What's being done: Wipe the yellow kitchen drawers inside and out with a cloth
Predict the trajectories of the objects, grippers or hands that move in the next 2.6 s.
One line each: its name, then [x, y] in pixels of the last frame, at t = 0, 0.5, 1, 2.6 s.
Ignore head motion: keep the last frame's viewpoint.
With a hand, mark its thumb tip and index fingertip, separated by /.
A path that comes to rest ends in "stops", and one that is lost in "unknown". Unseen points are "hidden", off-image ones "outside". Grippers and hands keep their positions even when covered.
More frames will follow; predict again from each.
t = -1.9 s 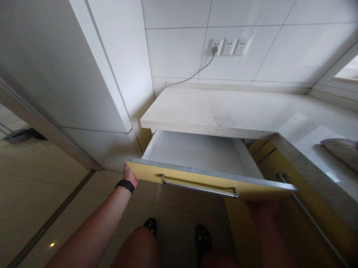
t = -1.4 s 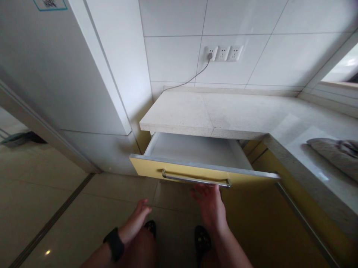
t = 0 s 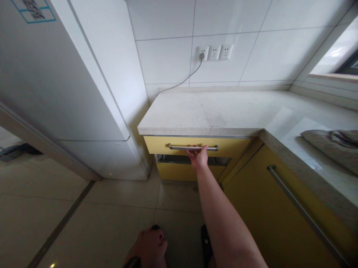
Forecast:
right hand: [207, 146]/[198, 147] [217, 149]/[205, 148] [217, 150]/[204, 148] [220, 156]/[206, 155]

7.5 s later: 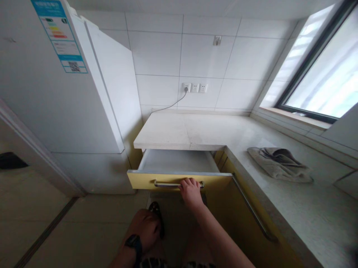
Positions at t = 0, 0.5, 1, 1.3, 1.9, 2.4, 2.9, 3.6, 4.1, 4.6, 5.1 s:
yellow drawer with metal bar handle: [179, 180] [180, 204] [180, 215] [181, 217] [179, 217] [179, 217] [179, 208] [178, 173] [178, 175] [180, 216] [179, 188]
right hand: [180, 186]/[181, 186] [183, 213]/[183, 213] [187, 228]/[184, 223] [187, 232]/[183, 225] [185, 229]/[182, 226] [184, 228]/[182, 224] [182, 219]/[180, 215] [181, 177]/[181, 176] [179, 180]/[181, 178] [182, 227]/[183, 226] [180, 195]/[182, 195]

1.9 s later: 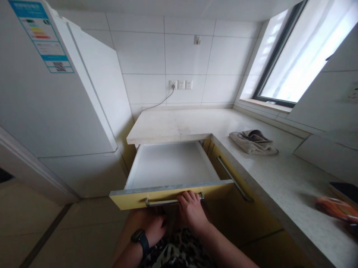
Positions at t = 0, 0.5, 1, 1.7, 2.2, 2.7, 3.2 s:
yellow drawer with metal bar handle: [174, 196] [174, 195] [173, 188] [171, 161] [172, 163] [175, 195] [173, 173]
left hand: [167, 223]/[170, 228] [167, 224]/[170, 228] [164, 222]/[166, 226] [162, 223]/[164, 226] stops
right hand: [180, 204]/[177, 202] [179, 203]/[177, 201] [177, 197]/[175, 194] [174, 164]/[174, 163] [172, 167]/[174, 165] [178, 203]/[178, 203] [174, 179]/[176, 179]

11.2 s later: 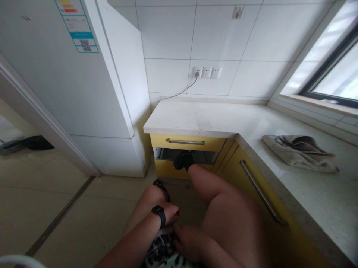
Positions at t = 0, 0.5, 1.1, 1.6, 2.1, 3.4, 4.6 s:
right hand: [176, 245]/[174, 237] [177, 244]/[176, 240] [178, 240]/[177, 237] [182, 239]/[179, 237] [184, 241]/[179, 234] unknown

